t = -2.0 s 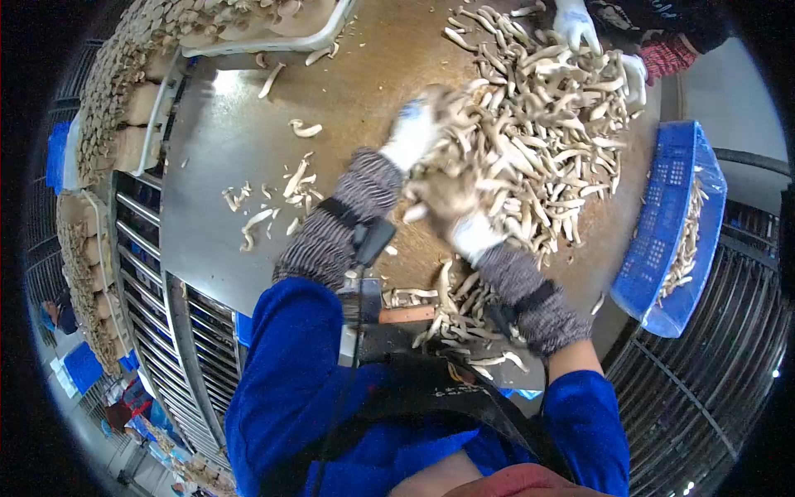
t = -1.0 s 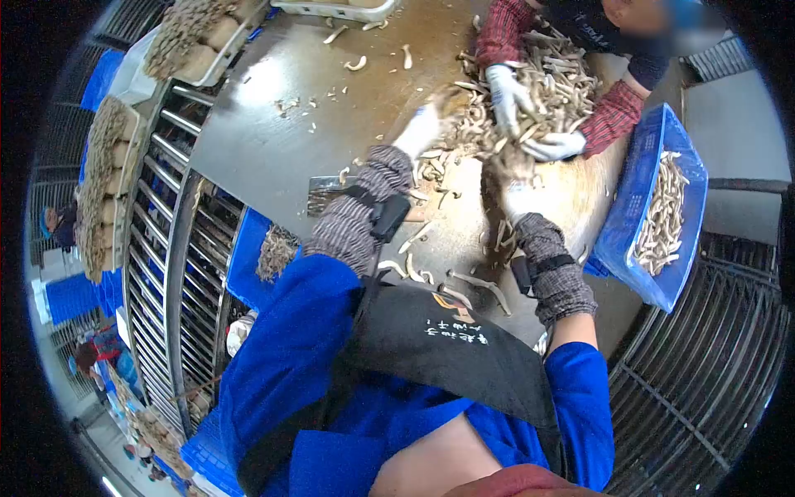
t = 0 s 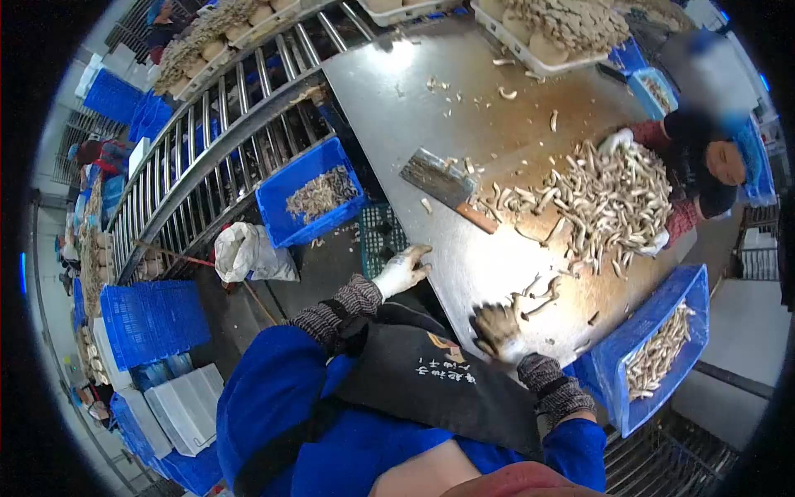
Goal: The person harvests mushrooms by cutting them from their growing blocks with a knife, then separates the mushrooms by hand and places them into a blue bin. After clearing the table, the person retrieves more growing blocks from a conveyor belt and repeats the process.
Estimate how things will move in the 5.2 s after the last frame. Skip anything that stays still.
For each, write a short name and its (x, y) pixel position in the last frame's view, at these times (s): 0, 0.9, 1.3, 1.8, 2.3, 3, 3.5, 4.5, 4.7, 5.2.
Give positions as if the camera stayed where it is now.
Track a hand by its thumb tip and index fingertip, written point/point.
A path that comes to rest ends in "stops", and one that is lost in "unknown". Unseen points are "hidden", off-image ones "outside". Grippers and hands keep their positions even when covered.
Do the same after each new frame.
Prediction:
cleaver with wooden handle: (442, 183) (455, 158) (435, 102) (424, 72) (432, 80) (470, 148) (460, 138) (449, 170) (417, 150) (401, 132)
white tray of mushroom growing blocks: (410, 7) (410, 7) (410, 7) (410, 7) (410, 7) outside outside (247, 54) (240, 68) (245, 64)
left hand: (428, 268)/(429, 249) (434, 181)/(438, 179) (358, 107)/(361, 99) (307, 101)/(308, 103) (337, 109)/(341, 114) (398, 16)/(398, 3) (409, 17)/(402, 10) (274, 88)/(257, 91) (271, 102)/(255, 106) (267, 97)/(246, 91)
right hand: (488, 334)/(488, 309) (478, 204)/(490, 181) (441, 139)/(456, 146) (425, 116)/(434, 119) (418, 132)/(424, 133) (443, 203)/(449, 202) (441, 196)/(447, 192) (441, 229)/(450, 229) (426, 197)/(433, 195) (416, 166)/(423, 162)

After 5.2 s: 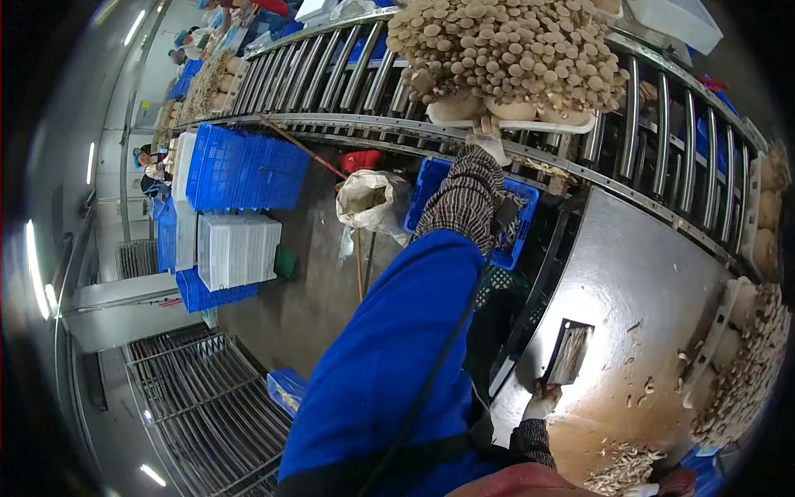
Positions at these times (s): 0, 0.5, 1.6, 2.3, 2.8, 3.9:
cleaver with wooden handle: (569, 354) (568, 352) (565, 349) (562, 345) (564, 352) (554, 365)
white tray of mushroom growing blocks: (512, 62) (518, 53) (533, 60) (541, 58) (557, 61) (559, 54)
left hand: (510, 159)/(491, 116) (514, 163)/(498, 120) (509, 144)/(497, 119) (519, 152)/(504, 123) (515, 149)/(499, 129) (562, 212)/(559, 179)
right hand: (544, 385)/(552, 385) (533, 384)/(556, 381) (525, 381)/(539, 381) (533, 383)/(541, 384) (539, 387)/(545, 386) (526, 396)/(529, 402)

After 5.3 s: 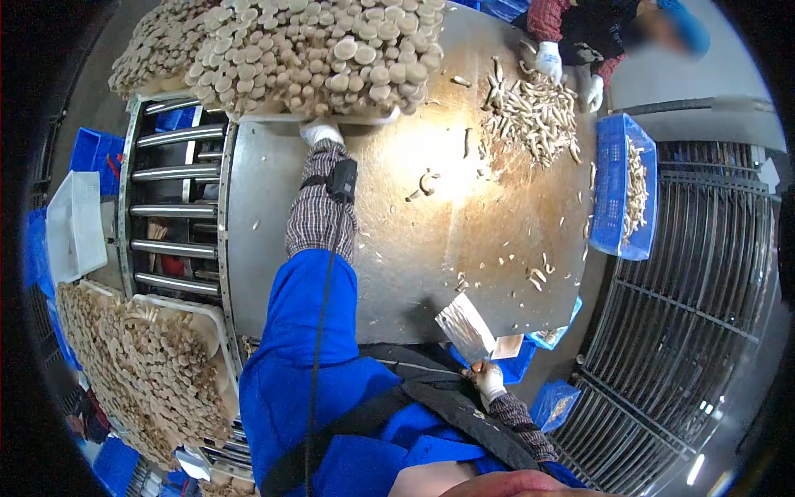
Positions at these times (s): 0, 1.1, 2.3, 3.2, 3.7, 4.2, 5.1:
cleaver with wooden handle: (466, 328) (600, 304) (537, 342) (503, 285) (502, 294) (484, 295) (479, 282)
white tray of mushroom growing blocks: (320, 60) outside (454, 473) (519, 420) (565, 392) (506, 379) (506, 332)
left hand: (326, 115)/(318, 105) (367, 438)/(349, 435) (450, 420)/(458, 372) (479, 412)/(475, 365) (496, 417)/(482, 374) (492, 414)/(472, 372) (495, 423)/(470, 375)
right hand: (463, 372)/(475, 370) (572, 343)/(568, 335) (583, 376)/(584, 366) (526, 301)/(526, 293) (554, 308)/(553, 304) (547, 301)/(548, 298) (516, 283)/(514, 281)

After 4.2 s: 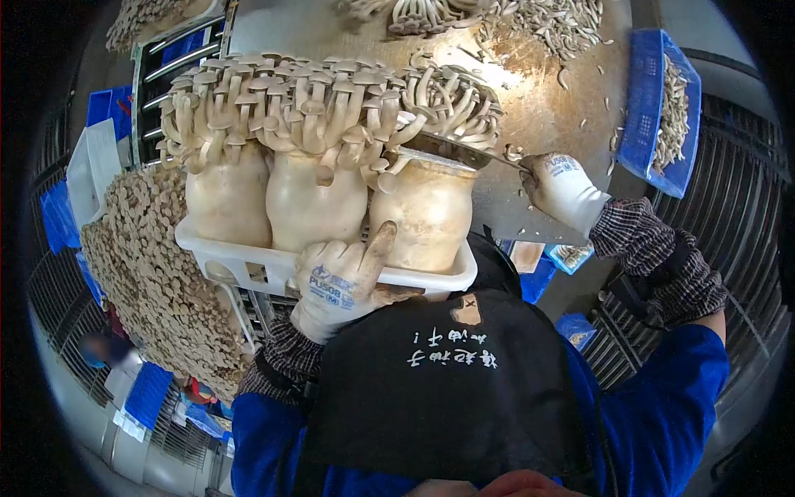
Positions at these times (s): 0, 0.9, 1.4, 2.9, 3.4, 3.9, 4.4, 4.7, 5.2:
cleaver with wooden handle: (450, 150) (459, 145) (443, 146) (432, 141) (461, 100) (489, 103) (311, 181) (342, 132) (348, 109)
white tray of mushroom growing blocks: (323, 180) (339, 175) (336, 177) (331, 193) (324, 203) (280, 200) (296, 245) (288, 232) (271, 219)
left hand: (415, 286)/(392, 221) (415, 298)/(388, 223) (401, 300)/(388, 231) (390, 305)/(388, 257) (403, 306)/(389, 256) (295, 234)/(268, 226) (314, 247)/(270, 209) (313, 228)/(270, 190) (317, 227)/(279, 188)
right hand: (527, 174)/(531, 173) (503, 154)/(503, 154) (493, 163)/(495, 160) (455, 153)/(457, 154) (499, 128)/(506, 128) (542, 168)/(534, 154) (416, 203)/(428, 178) (449, 167)/(454, 145) (391, 132)/(383, 119)

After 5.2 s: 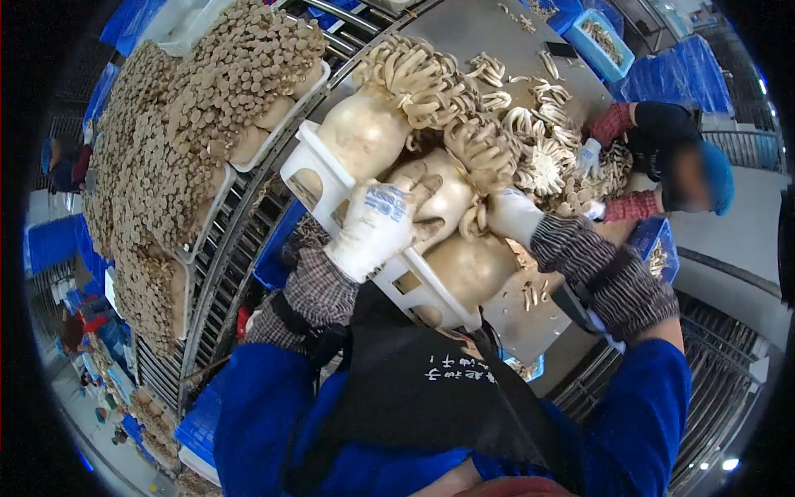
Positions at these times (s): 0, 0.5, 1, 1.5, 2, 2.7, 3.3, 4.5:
cleaver with wooden handle: (484, 178) (477, 170) (468, 165) (467, 162) (466, 160) (477, 158) (484, 156) (541, 171)
white tray of mushroom growing blocks: (404, 193) (419, 191) (418, 185) (431, 175) (441, 179) (403, 166) (413, 195) (511, 269)
left hand: (435, 224)/(431, 180) (429, 226)/(420, 186) (433, 223)/(422, 183) (437, 221)/(430, 183) (441, 216)/(433, 179) (440, 219)/(428, 184) (310, 143)/(306, 129) (458, 214)/(491, 190)
right hand: (492, 210)/(489, 199) (506, 214)/(511, 217) (499, 206)/(491, 189) (475, 183)/(479, 177) (490, 193)/(492, 190) (456, 185)/(458, 182) (498, 190)/(501, 188) (576, 232)/(577, 222)

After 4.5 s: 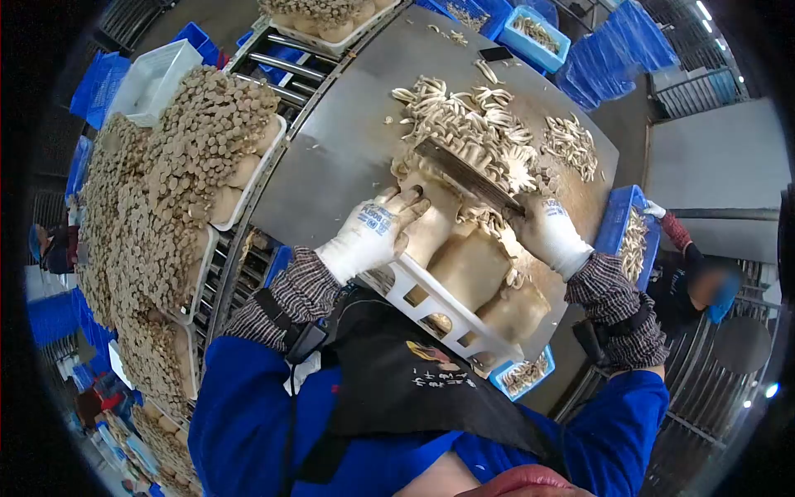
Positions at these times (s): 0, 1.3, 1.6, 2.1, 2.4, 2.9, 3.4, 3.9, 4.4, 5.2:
cleaver with wooden handle: (466, 174) (438, 187) (444, 186) (425, 184) (427, 181) (412, 180) (425, 156) (528, 222) (489, 286) (507, 271)
white tray of mushroom growing blocks: (460, 267) (441, 214) (445, 212) (442, 201) (443, 203) (438, 196) (411, 250) (414, 252) (428, 258) (425, 268)
left hand: (400, 231)/(424, 203) (403, 233)/(430, 204) (400, 229)/(428, 204) (396, 240)/(424, 208) (395, 240)/(424, 209) (393, 244)/(423, 210) (326, 302)/(323, 282) (332, 280)/(351, 280) (432, 302)/(444, 284) (449, 307)/(450, 297)
right hand: (513, 219)/(513, 210) (481, 214)/(481, 210) (467, 204)/(470, 201) (454, 205)/(457, 203) (464, 205)/(465, 202) (441, 197)/(444, 198) (455, 179)/(454, 173) (526, 264)/(531, 259) (478, 316)/(494, 306) (469, 248)/(487, 244)

